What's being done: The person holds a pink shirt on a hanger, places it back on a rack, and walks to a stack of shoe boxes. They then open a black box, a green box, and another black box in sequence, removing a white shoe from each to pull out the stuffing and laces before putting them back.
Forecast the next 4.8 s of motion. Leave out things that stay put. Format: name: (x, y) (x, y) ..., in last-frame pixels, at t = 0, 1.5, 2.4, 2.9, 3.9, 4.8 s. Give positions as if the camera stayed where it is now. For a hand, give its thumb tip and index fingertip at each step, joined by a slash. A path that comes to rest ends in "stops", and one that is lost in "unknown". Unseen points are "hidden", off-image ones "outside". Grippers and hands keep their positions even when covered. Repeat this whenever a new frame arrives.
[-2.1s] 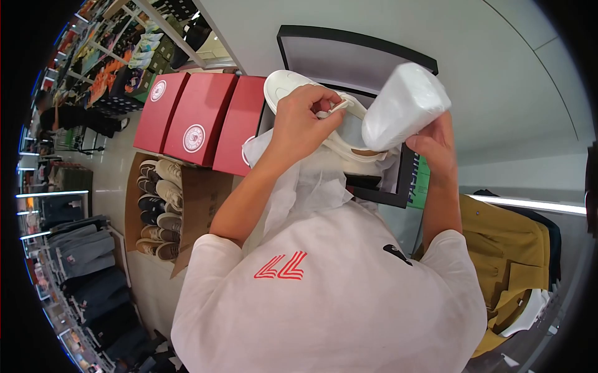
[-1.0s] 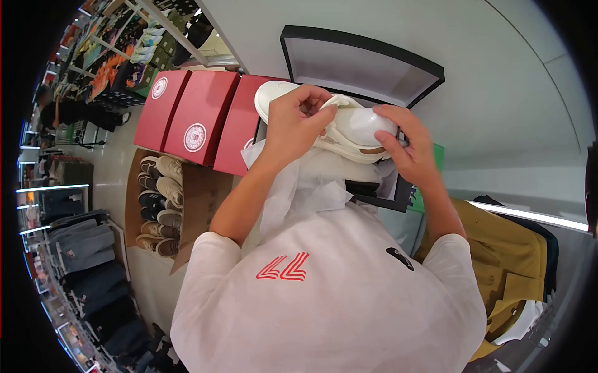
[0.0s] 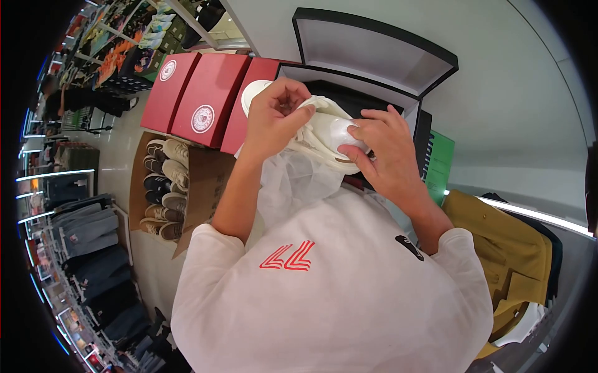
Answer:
white plastic shoe insert: (338, 133) (320, 168) (371, 164) stops
white sneaker with brown heel lining: (311, 129) (317, 133) (327, 134) (334, 134) stops
left hand: (312, 109)/(307, 98) (321, 110)/(317, 88) (304, 143)/(303, 111) (336, 107)/(340, 109) (322, 107)/(310, 107) (331, 113)/(323, 113)
right hand: (346, 153)/(355, 135) (322, 123)/(319, 94) (359, 69)/(344, 84) (357, 70)/(337, 45) (356, 61)/(371, 81) (351, 85)/(363, 100)

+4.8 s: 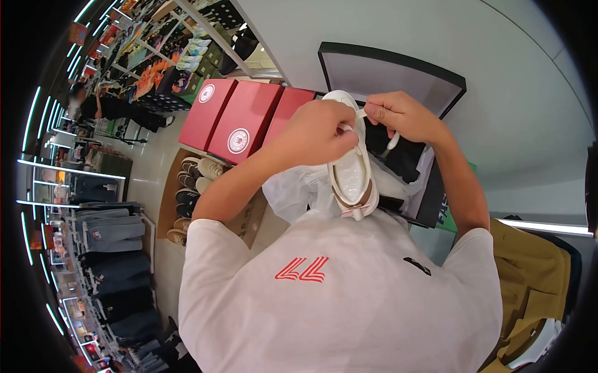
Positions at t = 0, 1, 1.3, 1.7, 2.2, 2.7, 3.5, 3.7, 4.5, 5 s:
white plastic shoe insert: (350, 176) (350, 176) (350, 176) (350, 176) (350, 176) (350, 176) hidden hidden (444, 146) (428, 146)
white sneaker with brown heel lining: (351, 156) (361, 152) (360, 149) (362, 153) (362, 150) (363, 157) (374, 163) (390, 159) (400, 146) (393, 157)
translucent white shoe bag: (294, 191) (294, 191) (294, 191) (294, 191) (294, 191) (294, 191) (292, 182) (305, 191) (304, 182) (304, 173)
left hand: (348, 135)/(342, 135) (353, 134)/(358, 132) (346, 137)/(352, 130) (277, 90)/(336, 92) (359, 127)/(355, 132) (330, 114)/(332, 114) (345, 197)/(335, 184) (328, 186)/(321, 183) (301, 127)/(306, 128) (309, 119)/(313, 124)
right hand: (364, 110)/(376, 124) (361, 140)/(357, 124) (362, 137)/(360, 127) (371, 137)/(372, 125) (368, 135)/(369, 125) (366, 143)/(363, 131) (399, 183)/(410, 146) (412, 175)/(432, 150) (462, 172)/(461, 115) (452, 171)/(440, 117)

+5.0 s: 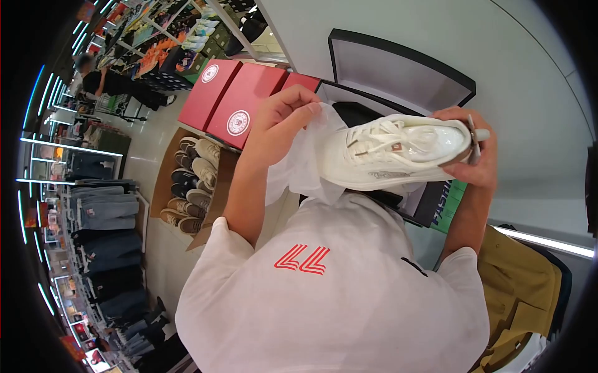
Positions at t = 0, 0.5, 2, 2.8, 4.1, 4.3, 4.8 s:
white plastic shoe insert: (436, 143) (374, 136) (371, 118) hidden hidden hidden hidden
white sneaker with brown heel lining: (397, 151) (352, 149) (356, 133) (326, 135) (344, 110) (354, 107) (386, 96)
translucent white shoe bag: (304, 159) (280, 179) (293, 175) (262, 137) (329, 88) (341, 96) (382, 91)
left hand: (314, 104)/(318, 109) (323, 115)/(326, 118) (321, 155)/(322, 103) (351, 112)/(348, 103) (369, 125)/(374, 114) (391, 166)/(406, 154) (308, 41)/(313, 41)
right hand: (455, 172)/(448, 116) (402, 158)/(395, 113) (393, 144)/(393, 101) (366, 156)/(372, 113) (367, 156)/(392, 126) (382, 153)/(403, 127) (453, 145)/(478, 120)

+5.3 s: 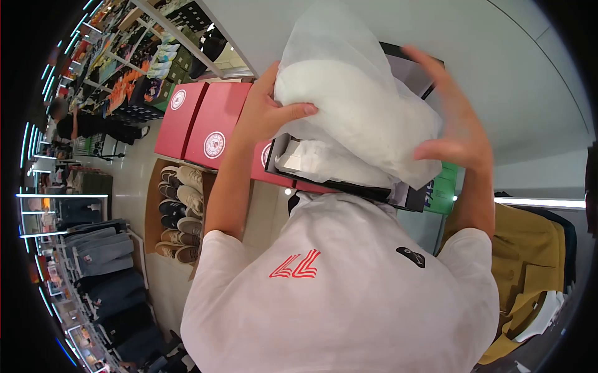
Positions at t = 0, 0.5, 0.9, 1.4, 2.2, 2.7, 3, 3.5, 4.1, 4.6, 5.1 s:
white sneaker with brown heel lining: (355, 117) (350, 129) (354, 128) (358, 128) hidden hidden hidden hidden hidden hidden hidden
translucent white shoe bag: (353, 107) (351, 125) (354, 124) (360, 126) hidden hidden hidden hidden hidden hidden hidden
black FASHION shoe box: (353, 149) (353, 149) (353, 149) (359, 144) (351, 143) (350, 121) (349, 116) (348, 126) stops
green FASHION shoe box: (442, 188) (442, 188) (442, 188) (442, 188) (442, 188) (442, 188) (442, 188) (442, 188) (442, 188) (452, 204) (433, 241)
left hand: (313, 107)/(302, 66) (313, 117)/(311, 92) (341, 125)/(341, 103) (305, 79)/(296, 72) (262, 155)/(259, 150) (272, 127)/(277, 127) (273, 111)/(278, 110) (321, 196)/(314, 188) (415, 218)/(408, 219) (421, 202)/(413, 203) (389, 277)/(382, 266)
right hand: (418, 148)/(426, 53) (368, 159)/(356, 106) (370, 147)/(360, 109) (438, 90)/(438, 72) (397, 206)/(407, 186) (408, 155)/(408, 146) (408, 157)/(414, 141) (413, 232)/(417, 228) (445, 204)/(443, 206) (444, 209)/(443, 207) (422, 277)/(419, 269)

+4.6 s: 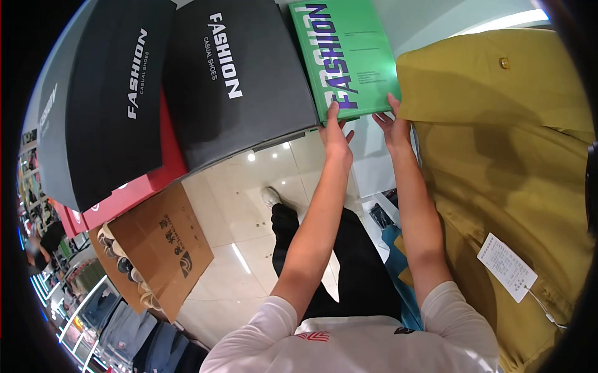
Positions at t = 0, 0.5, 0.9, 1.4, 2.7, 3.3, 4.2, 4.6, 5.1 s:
black FASHION shoe box: (105, 98) (105, 98) (105, 98) (94, 87) (225, 84) (409, 123) (342, 50) (321, 15) (321, 15)
green FASHION shoe box: (346, 60) (370, 187) (252, 303) (87, 276) (84, 124) (84, 124) (84, 124) (84, 124) (74, 130)
left hand: (336, 105)/(333, 111) (345, 248)/(333, 230) (196, 319)/(182, 269) (100, 323)/(98, 299) (178, 225)/(213, 175) (394, 248)/(334, 178) (333, 100)/(346, 118) (290, 175)/(304, 176) (66, 226)/(77, 219)
right hand: (391, 97)/(391, 94) (408, 219)/(400, 205) (388, 275)/(361, 246) (66, 73)/(141, 39) (360, 211)/(380, 176) (466, 194)/(451, 174) (397, 100)/(396, 104) (395, 122)/(395, 119) (60, 133)/(86, 82)

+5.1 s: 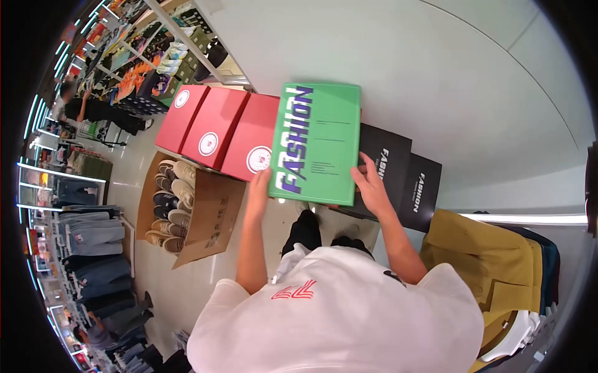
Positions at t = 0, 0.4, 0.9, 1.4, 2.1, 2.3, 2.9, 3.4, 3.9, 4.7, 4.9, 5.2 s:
green FASHION shoe box: (316, 144) (314, 152) (312, 144) (305, 132) (304, 130) (298, 123) (254, 97) stops
white sneaker with olive and black panels: hidden hidden hidden (303, 125) (298, 111) (313, 96) (280, 109) (271, 111) (276, 133) (287, 137) (287, 102) (284, 118)
left hand: (264, 171)/(269, 175) (326, 201)/(330, 211) (255, 146)/(254, 136) (252, 75)/(258, 73) (270, 98)/(279, 105) (266, 95)/(274, 98) (258, 97)/(268, 74) (249, 119)/(255, 83) (258, 118)/(268, 100) (269, 87)/(281, 94) (232, 92)/(261, 73) (245, 95)/(256, 86)
right hand: (355, 170)/(362, 156) (342, 126)/(345, 110) (378, 154)/(390, 153) (355, 115)/(363, 102) (334, 121)/(341, 94) (363, 106)/(369, 89) (294, 119)/(317, 83) (289, 134)/(298, 91) (313, 139)/(287, 112) (319, 142)/(296, 115) (304, 105)/(302, 85) (294, 90)/(301, 85)

